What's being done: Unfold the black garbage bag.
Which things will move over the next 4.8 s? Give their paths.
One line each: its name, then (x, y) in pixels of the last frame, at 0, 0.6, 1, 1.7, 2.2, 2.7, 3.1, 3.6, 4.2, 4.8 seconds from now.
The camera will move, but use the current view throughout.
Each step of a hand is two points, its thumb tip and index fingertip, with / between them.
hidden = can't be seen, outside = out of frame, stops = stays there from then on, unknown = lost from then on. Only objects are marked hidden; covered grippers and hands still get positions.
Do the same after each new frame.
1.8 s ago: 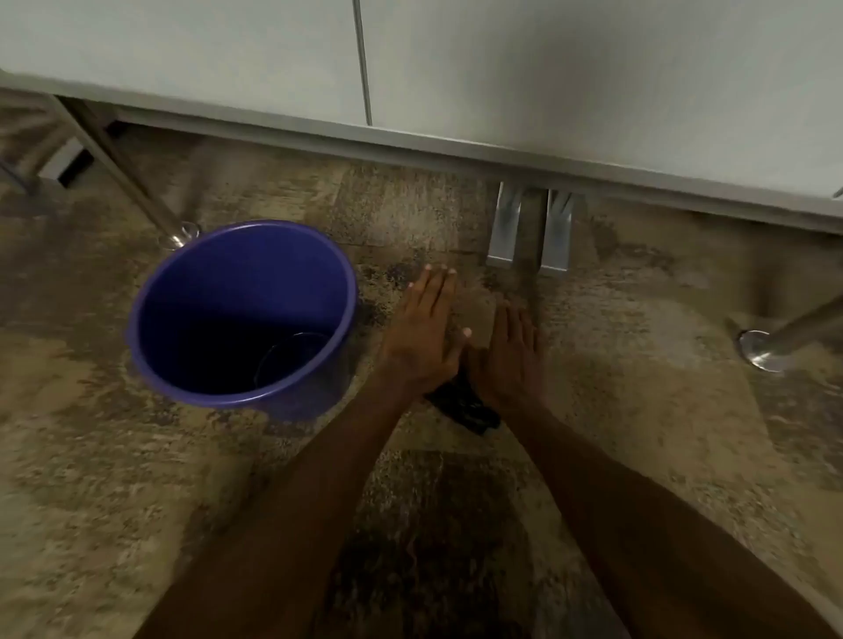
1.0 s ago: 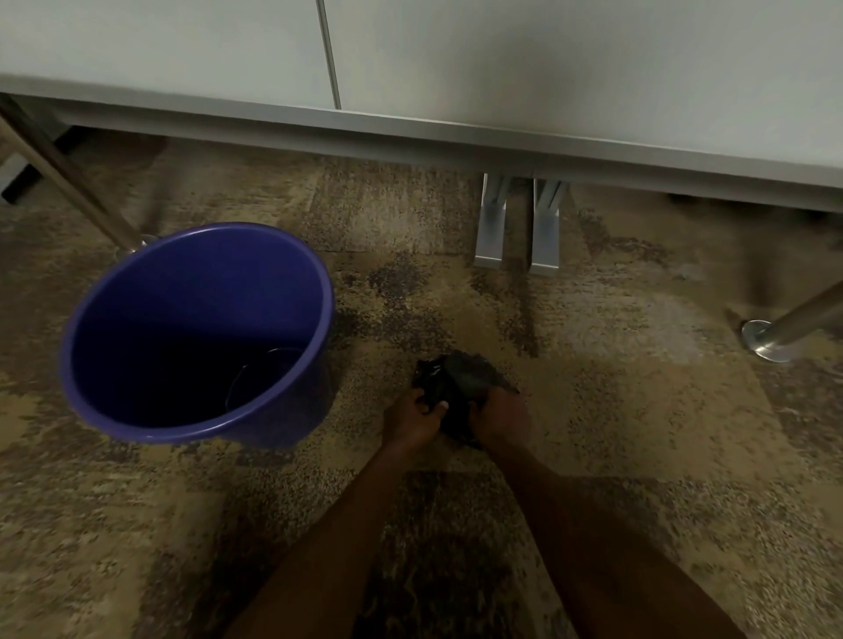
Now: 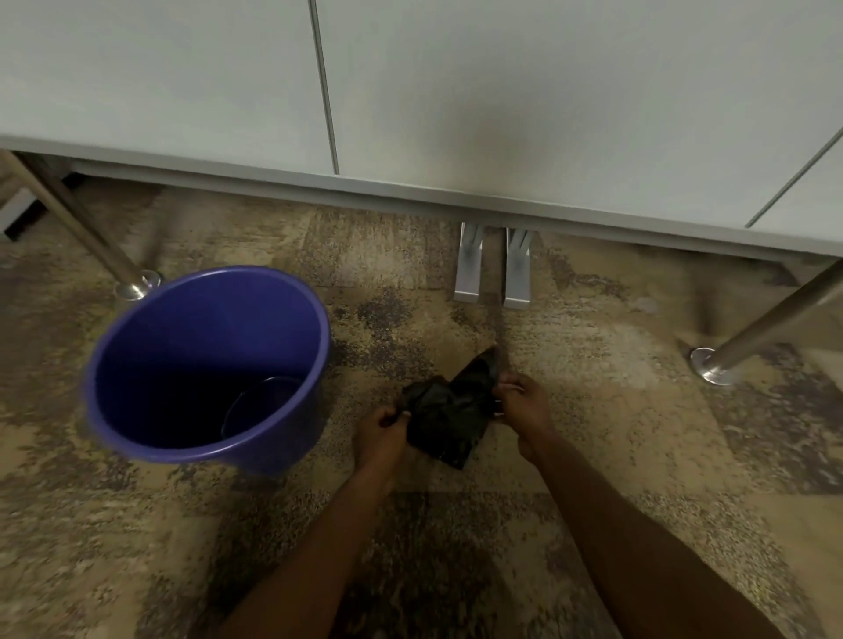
black garbage bag: (450, 408) (461, 390) (472, 391) (532, 395) (613, 404) (439, 418) (421, 420) (451, 325) (443, 239) (462, 241)
left hand: (405, 412)/(410, 420) (388, 329)/(393, 335) (398, 300)/(411, 300) (363, 333)/(377, 354) (354, 332)/(359, 325) (318, 289)/(329, 263) (339, 253)/(346, 242) (318, 237)/(319, 203) (555, 515)/(507, 401) (501, 320)/(500, 337)
right hand: (496, 392)/(491, 387) (560, 399)/(568, 374) (591, 377)/(614, 355) (557, 293)/(543, 266) (731, 314)/(732, 304) (545, 336)/(523, 352) (409, 253)/(403, 269) (478, 71)/(472, 96) outside/(458, 23) outside/(494, 40)

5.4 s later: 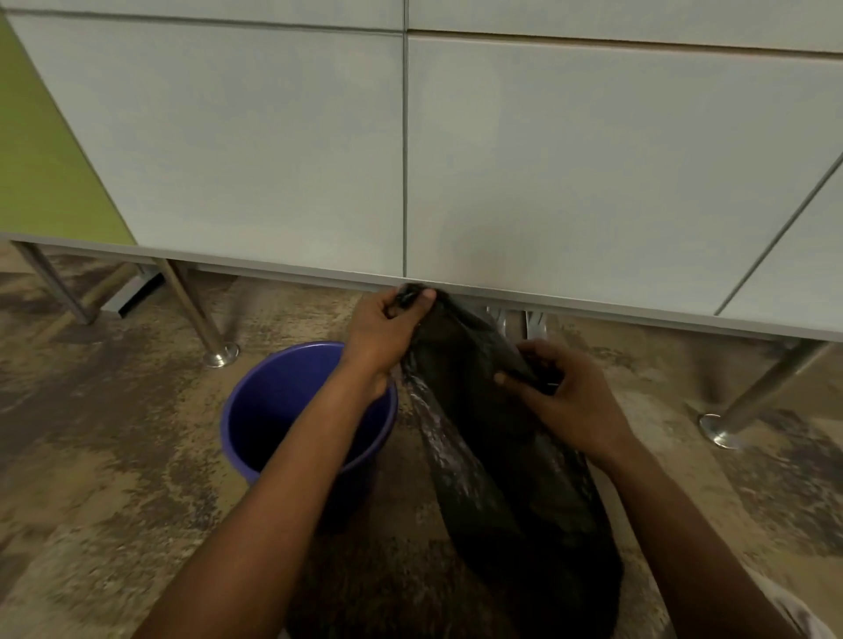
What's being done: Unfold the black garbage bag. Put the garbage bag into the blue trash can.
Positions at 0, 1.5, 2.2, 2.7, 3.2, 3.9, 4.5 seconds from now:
black garbage bag: (507, 461) (360, 397) (297, 384) (289, 423) (311, 417) (314, 391) (319, 392)
left hand: (431, 294)/(432, 299) (204, 302)/(186, 240) (81, 260)/(112, 228) (156, 320)/(171, 296) (204, 333)/(215, 321) (242, 354)/(238, 350) (246, 365)/(251, 356)
right hand: (498, 379)/(500, 355) (419, 204)/(391, 188) (352, 180)/(319, 156) (358, 274)/(352, 269) (362, 312)/(360, 316) (356, 318)/(355, 332) (347, 341)/(342, 346)

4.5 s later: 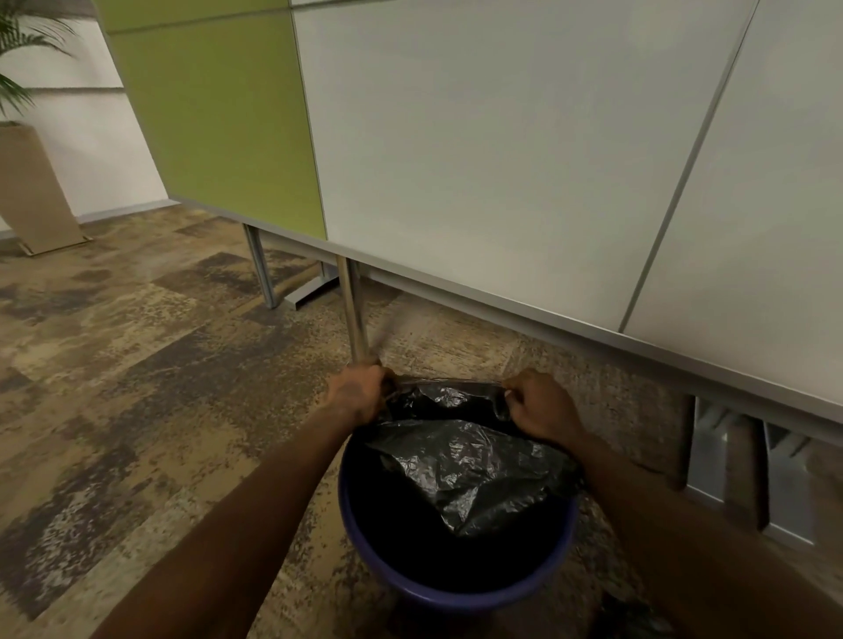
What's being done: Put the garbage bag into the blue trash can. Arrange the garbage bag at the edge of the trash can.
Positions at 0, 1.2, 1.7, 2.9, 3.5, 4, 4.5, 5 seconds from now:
black garbage bag: (461, 451) (450, 472) (452, 487) (451, 493) stops
left hand: (389, 387)/(396, 378) (408, 482)/(420, 437) (369, 555)/(378, 532) (352, 579)/(354, 553) (345, 452)/(347, 453) (337, 450)/(344, 460) (325, 484)/(334, 482) (372, 576)/(351, 468)
right hand: (512, 395)/(503, 399) (511, 478)/(514, 487) (557, 586)/(550, 574) (539, 620)/(523, 607) (513, 549)/(564, 518) (504, 548)/(568, 525) (507, 554)/(586, 531) (461, 625)/(576, 561)

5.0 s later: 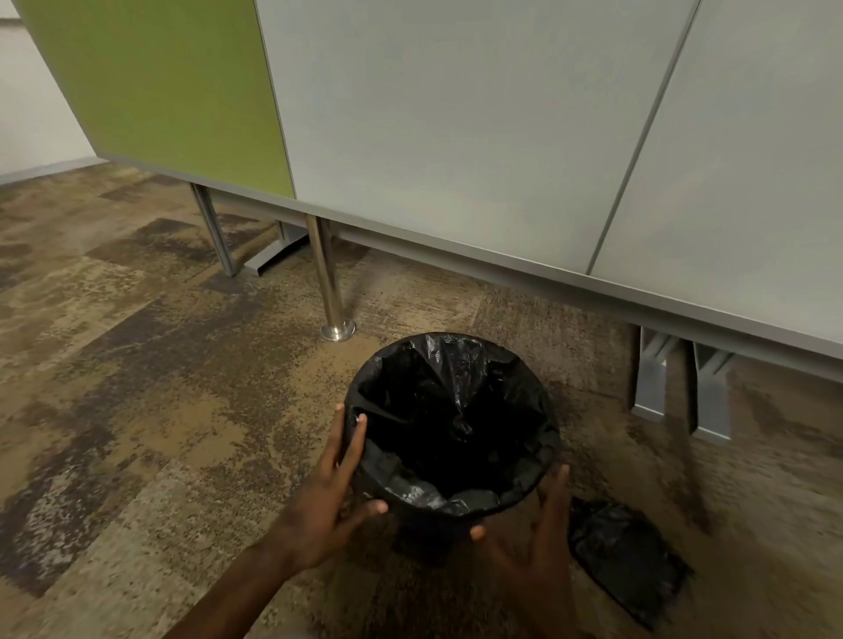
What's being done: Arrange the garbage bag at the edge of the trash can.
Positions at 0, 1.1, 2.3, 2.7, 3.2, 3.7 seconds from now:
black garbage bag: (452, 427) (449, 436) (271, 302) (288, 294) (289, 305) (287, 302)
blue plastic trash can: (447, 448) (446, 449) (275, 328) (290, 315) (291, 326) (289, 325)
left hand: (390, 501)/(359, 414) (360, 427)/(354, 429) (186, 317)/(196, 318) (213, 313)/(221, 312) (214, 316)/(222, 316) (239, 293)/(205, 262)
right hand: (469, 529)/(560, 465) (546, 449)/(539, 445) (351, 291)/(351, 291) (358, 289)/(358, 286) (354, 297)/(352, 296) (319, 274)/(346, 240)

